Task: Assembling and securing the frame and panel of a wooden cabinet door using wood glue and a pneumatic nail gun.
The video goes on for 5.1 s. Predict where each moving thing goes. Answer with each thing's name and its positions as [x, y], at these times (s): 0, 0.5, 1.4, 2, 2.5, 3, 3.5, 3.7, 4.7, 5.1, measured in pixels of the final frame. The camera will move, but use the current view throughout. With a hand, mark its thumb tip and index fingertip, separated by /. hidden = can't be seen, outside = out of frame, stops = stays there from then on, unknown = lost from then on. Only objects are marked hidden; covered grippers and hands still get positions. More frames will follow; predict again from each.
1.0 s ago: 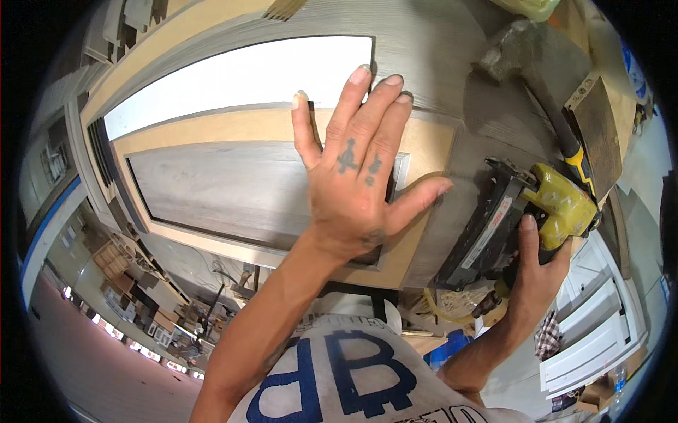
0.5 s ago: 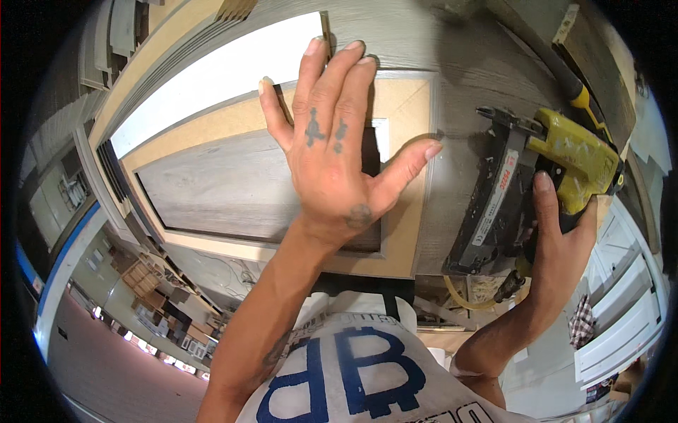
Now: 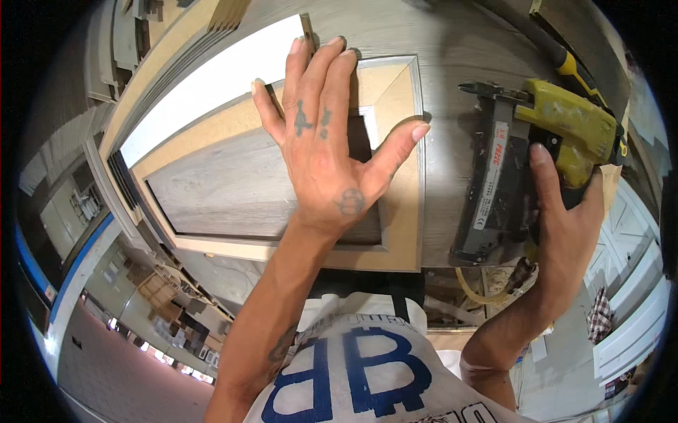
yellow pneumatic nail gun: [535, 148] hidden hidden [403, 390] [184, 332] [184, 300] [190, 302] [187, 303] [201, 267] [202, 266]
left hand: [417, 135]/[360, 58] [414, 131]/[354, 60] [415, 128]/[357, 61] [191, 222]/[163, 192] [188, 236]/[158, 183] [187, 238]/[151, 187] [190, 234]/[154, 183] [192, 233]/[154, 183] unknown
right hand: [536, 146]/[562, 152] [517, 132]/[556, 152] [514, 130]/[547, 147] [475, 309]/[495, 301] [277, 321]/[280, 322] [244, 292]/[245, 290] [252, 294]/[257, 285] [241, 293]/[250, 279] [202, 267]/[201, 252] [203, 265]/[201, 254]

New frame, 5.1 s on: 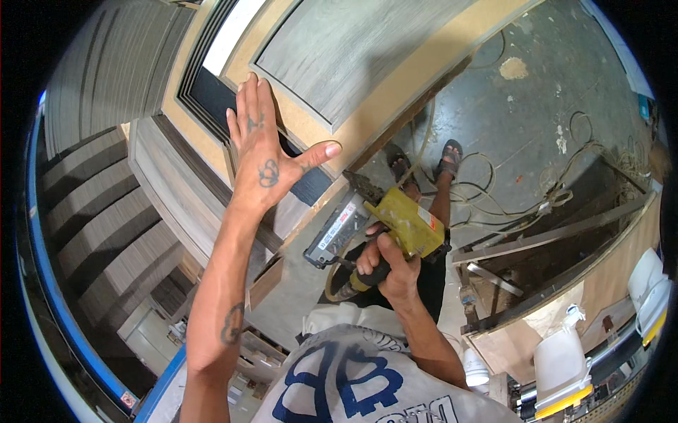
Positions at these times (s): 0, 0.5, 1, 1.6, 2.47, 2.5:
yellow pneumatic nail gun: [388, 225] [619, 388] hidden hidden hidden hidden
right hand: [383, 238]/[370, 228] [545, 218]/[531, 229] unknown

